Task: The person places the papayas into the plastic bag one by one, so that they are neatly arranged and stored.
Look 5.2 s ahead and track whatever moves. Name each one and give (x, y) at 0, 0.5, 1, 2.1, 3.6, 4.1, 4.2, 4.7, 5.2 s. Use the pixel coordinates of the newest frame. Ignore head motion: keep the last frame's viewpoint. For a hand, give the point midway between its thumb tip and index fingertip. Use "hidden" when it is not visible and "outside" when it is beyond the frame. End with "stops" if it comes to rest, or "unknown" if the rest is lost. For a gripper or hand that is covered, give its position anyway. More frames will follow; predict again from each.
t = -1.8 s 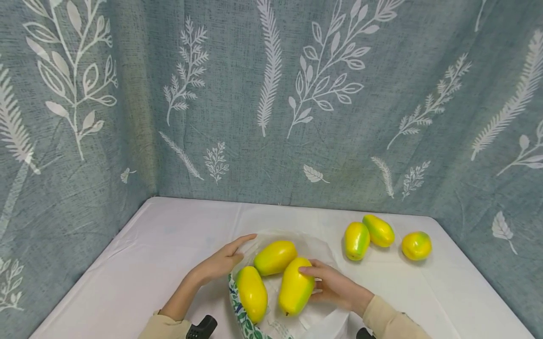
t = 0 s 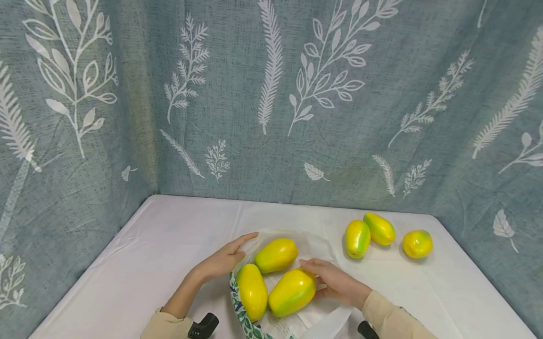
yellow-green papaya: (293, 293) (293, 296) (293, 303) (284, 327) (277, 335) (281, 331) stops
right hand: (288, 264) (288, 269) (284, 279) (272, 306) (268, 315) (279, 291) (279, 290) (291, 270) (331, 249)

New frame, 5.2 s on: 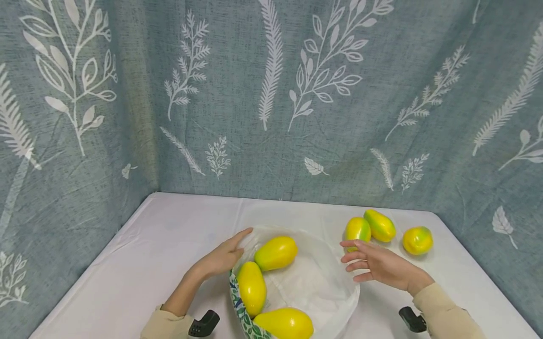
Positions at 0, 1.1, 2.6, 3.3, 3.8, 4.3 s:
right hand: (333, 242) (415, 235) (426, 229) (418, 227) stops

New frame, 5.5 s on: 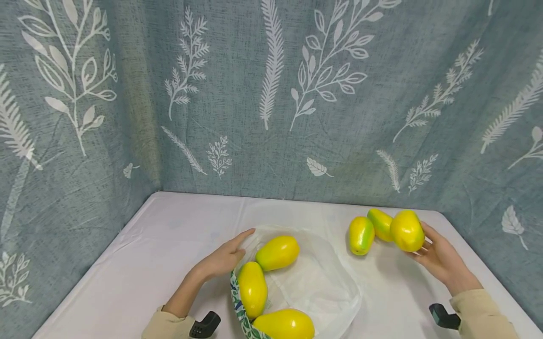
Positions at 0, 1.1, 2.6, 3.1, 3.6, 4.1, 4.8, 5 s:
yellow-green papaya: (407, 231) (347, 239) (299, 274) (287, 283) stops
right hand: (401, 220) (339, 226) (295, 256) (284, 263) (280, 267) (280, 269) (297, 257) (309, 250)

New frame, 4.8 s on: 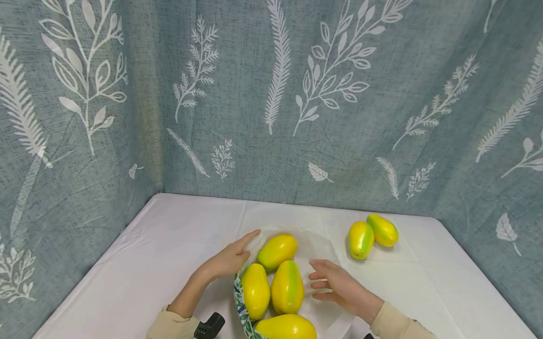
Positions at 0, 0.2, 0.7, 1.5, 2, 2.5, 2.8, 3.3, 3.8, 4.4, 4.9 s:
right hand: (299, 259) (310, 252) (342, 239) (369, 233) (385, 234) (397, 236) (396, 235) (393, 228) (388, 225) (384, 225) (388, 226)

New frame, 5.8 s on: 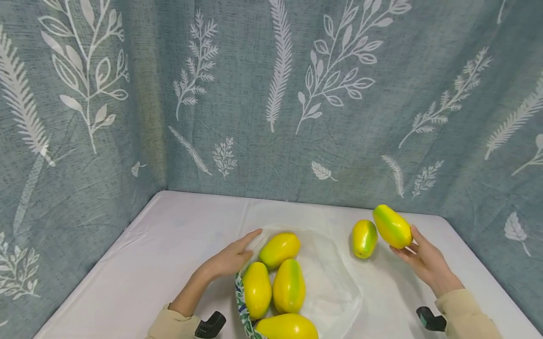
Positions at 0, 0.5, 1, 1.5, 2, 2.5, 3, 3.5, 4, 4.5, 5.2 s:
yellow-green papaya: (393, 227) (370, 230) (349, 236) (331, 248) (322, 257) (320, 257) (318, 261) (315, 259) stops
right hand: (391, 223) (370, 224) (350, 229) (334, 239) (324, 249) (324, 251) (323, 254) (321, 254) (320, 253) (324, 248) (340, 236)

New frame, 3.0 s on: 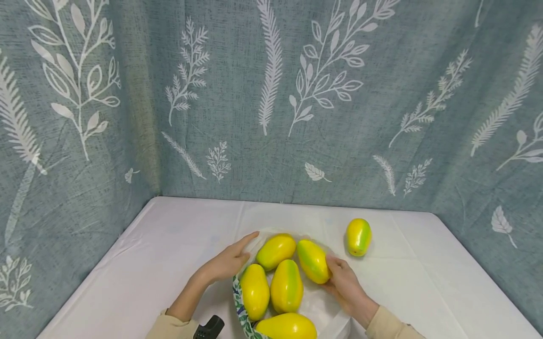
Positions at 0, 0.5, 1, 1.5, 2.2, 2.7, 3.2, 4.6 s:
right hand: (318, 253) (316, 253) (315, 252) (319, 247) (334, 235) (352, 230) (369, 230) (351, 226)

